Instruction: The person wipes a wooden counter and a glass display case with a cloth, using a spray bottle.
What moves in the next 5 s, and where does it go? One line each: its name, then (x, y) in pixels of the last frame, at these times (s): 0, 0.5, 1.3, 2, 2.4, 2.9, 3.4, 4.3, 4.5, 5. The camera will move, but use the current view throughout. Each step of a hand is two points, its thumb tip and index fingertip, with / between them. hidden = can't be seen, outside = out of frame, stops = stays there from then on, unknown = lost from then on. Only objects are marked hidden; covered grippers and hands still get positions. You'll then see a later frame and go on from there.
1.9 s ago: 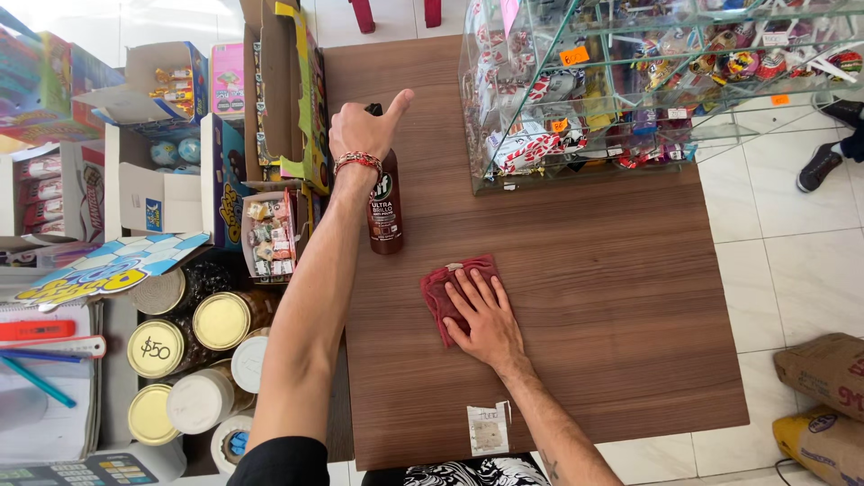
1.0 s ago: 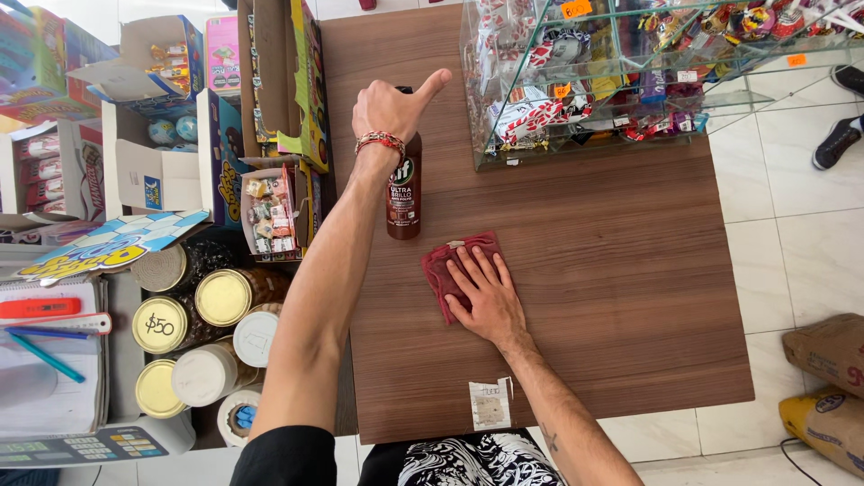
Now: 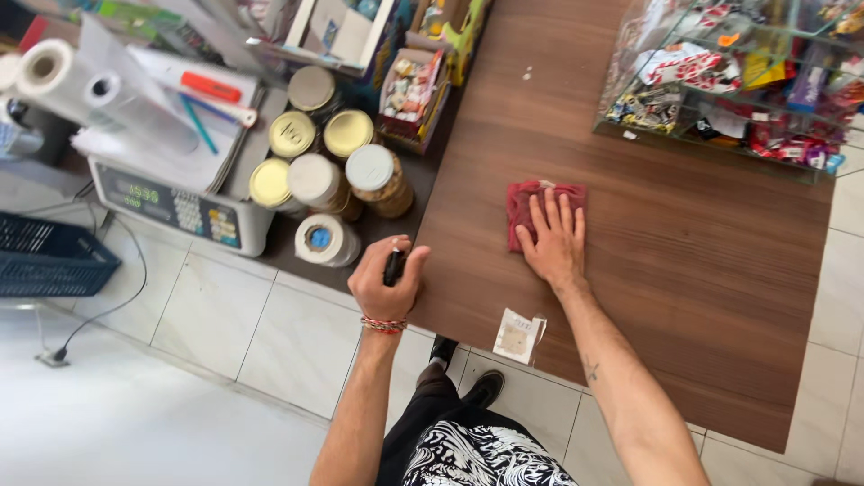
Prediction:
brown spray bottle: (394, 271) (363, 246) (369, 263) stops
red cloth: (545, 216) (541, 243) (475, 273) (520, 210) (537, 146) (582, 26) (512, 85) outside (564, 17) (578, 71)
left hand: (428, 247)/(408, 247) (379, 217)/(366, 219) (350, 280)/(285, 264) (453, 265)/(454, 255) (456, 262)/(450, 248) (460, 280)/(448, 260) (460, 281)/(447, 261) (474, 291)/(457, 273) (468, 272)/(453, 262) (458, 277)/(444, 258)
right hand: (518, 227)/(531, 196) (509, 259)/(526, 226) (450, 289)/(463, 253) (490, 214)/(515, 188) (508, 151)/(531, 125) (554, 27)/(580, 7) (488, 99)/(502, 68) outside (535, 22)/(560, 5) (553, 74)/(587, 55)

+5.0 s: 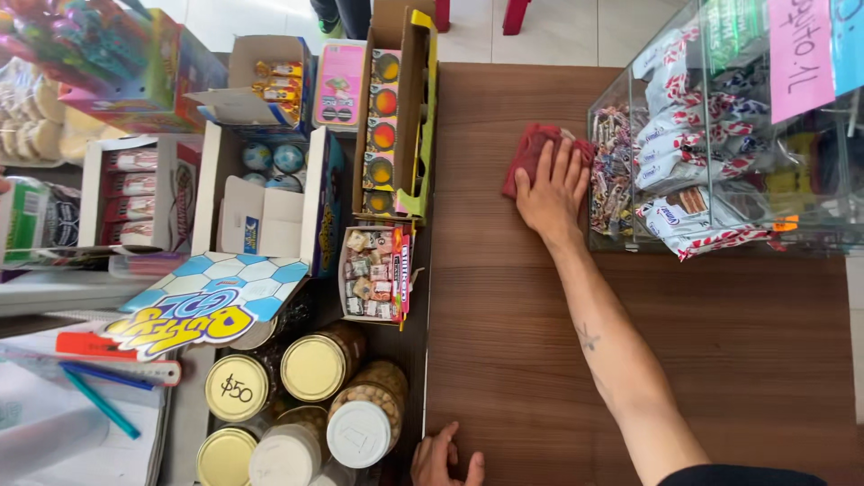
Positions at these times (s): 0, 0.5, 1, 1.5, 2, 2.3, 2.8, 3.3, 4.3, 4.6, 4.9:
red cloth: (547, 162) (513, 81) (512, 210) (548, 133) (478, 130) (492, 208) (552, 139) (494, 97) (492, 91) (539, 104) (545, 158)
left hand: (480, 452)/(455, 422) (488, 463)/(458, 427) (479, 453)/(454, 423) (484, 464)/(457, 431) (490, 464)/(461, 430) (484, 457)/(458, 425) (484, 463)/(459, 432) (495, 471)/(463, 432) (492, 463)/(461, 430) stops
right hand: (520, 171)/(551, 141) (483, 86)/(507, 54) (485, 220)/(501, 183) (521, 134)/(549, 107) (453, 141)/(459, 109) (466, 226)/(479, 184) (529, 145)/(564, 119) (472, 90)/(480, 76) (467, 96)/(483, 66) (510, 112)/(534, 82) (517, 168)/(543, 135)

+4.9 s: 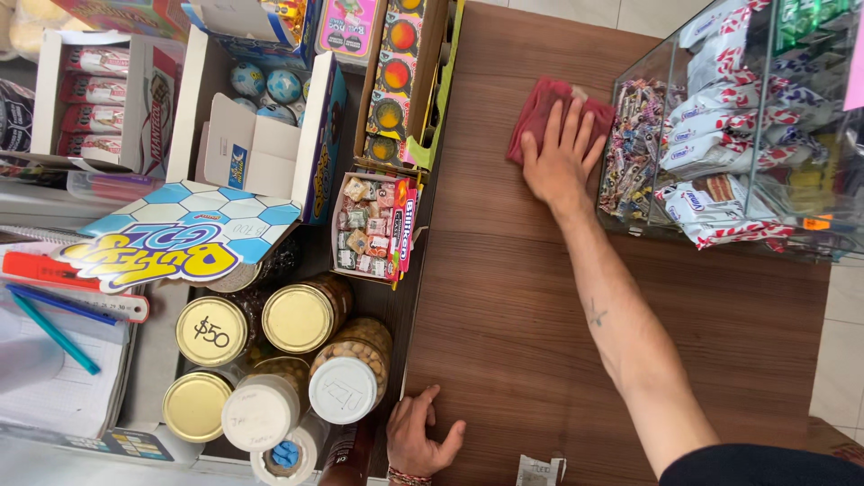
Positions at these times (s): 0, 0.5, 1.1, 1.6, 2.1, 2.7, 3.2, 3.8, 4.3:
red cloth: (559, 127) (528, 199) (525, 189) (490, 151) (512, 82) (542, 44) stops
right hand: (528, 134)/(560, 102) (492, 212)/(522, 174) (486, 203)/(513, 161) (461, 166)/(469, 125) (478, 86)/(495, 50) (510, 41)/(534, 11) (512, 32)/(538, 6) (513, 31)/(540, 4) (513, 42)/(540, 6)

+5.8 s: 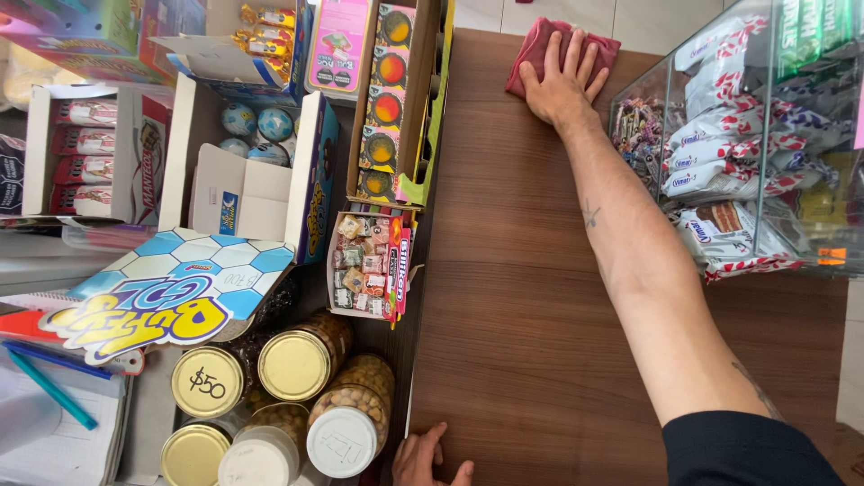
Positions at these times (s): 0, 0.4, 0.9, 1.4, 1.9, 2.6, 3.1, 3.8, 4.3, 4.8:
red cloth: (562, 62) (498, 64) (496, 55) (495, 134) (511, 231) (562, 81) (485, 107) (473, 355) (669, 351) (460, 385)
left hand: (471, 459)/(444, 424) (472, 458)/(444, 422) (474, 457)/(444, 422) (468, 450)/(442, 416) (459, 438)/(437, 408) (464, 458)/(440, 424) (468, 459)/(440, 420) (452, 437)/(436, 408) (454, 483)/(445, 457) outside
right hand: (526, 63)/(557, 33) (465, 72)/(481, 33) (462, 60)/(477, 23) (462, 146)/(476, 107) (480, 243)/(495, 202) (529, 82)/(561, 52) (449, 121)/(465, 81) (445, 373)/(454, 332) (631, 346)/(667, 321) (426, 404)/(445, 355)

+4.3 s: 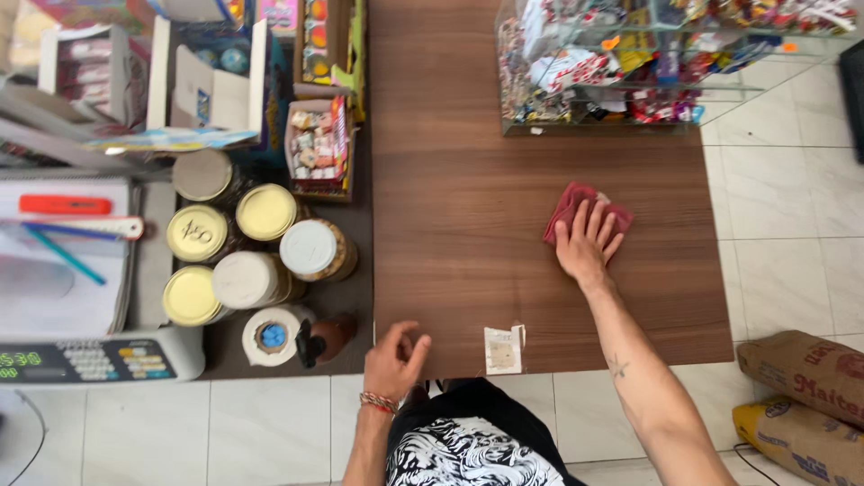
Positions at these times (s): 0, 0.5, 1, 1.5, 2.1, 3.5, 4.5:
brown spray bottle: (328, 337) (328, 337) (328, 337) (317, 359) (293, 443) (449, 376) (602, 428)
red cloth: (587, 221) (422, 269) (456, 339) (393, 297) (385, 341) (598, 251) (632, 273)
left hand: (426, 340)/(417, 328) (370, 411)/(369, 409) (347, 357)/(286, 338) (334, 360)/(304, 345) (288, 447)/(245, 426) (475, 371)/(462, 328) (627, 408)/(604, 380)
right hand: (557, 223)/(583, 200) (394, 287)/(406, 249) (433, 362)/(437, 323) (374, 317)/(368, 289) (382, 361)/(373, 330) (565, 253)/(589, 230) (614, 291)/(620, 258)

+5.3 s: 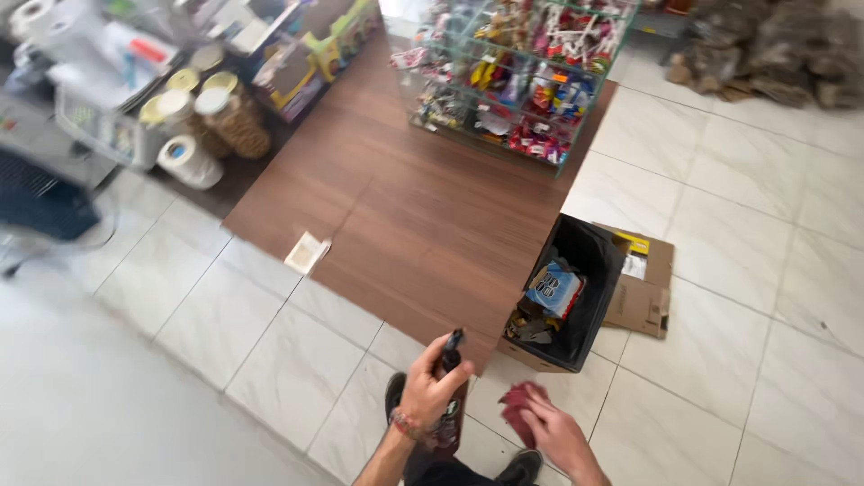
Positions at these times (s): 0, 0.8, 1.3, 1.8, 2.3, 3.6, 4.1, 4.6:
brown spray bottle: (452, 401) (582, 389) (644, 378) (655, 319) (638, 232) (621, 192) (636, 262) (629, 270)
red cloth: (524, 412) (631, 390) (697, 377) (716, 367) (725, 314) (634, 145) (565, 178) (586, 116)
left hand: (470, 365)/(464, 340) (601, 338)/(576, 321) (642, 317)/(608, 303) (659, 262)/(624, 257) (628, 176)/(615, 185) (635, 164)/(602, 166) (625, 233)/(590, 235) (621, 244)/(586, 245)

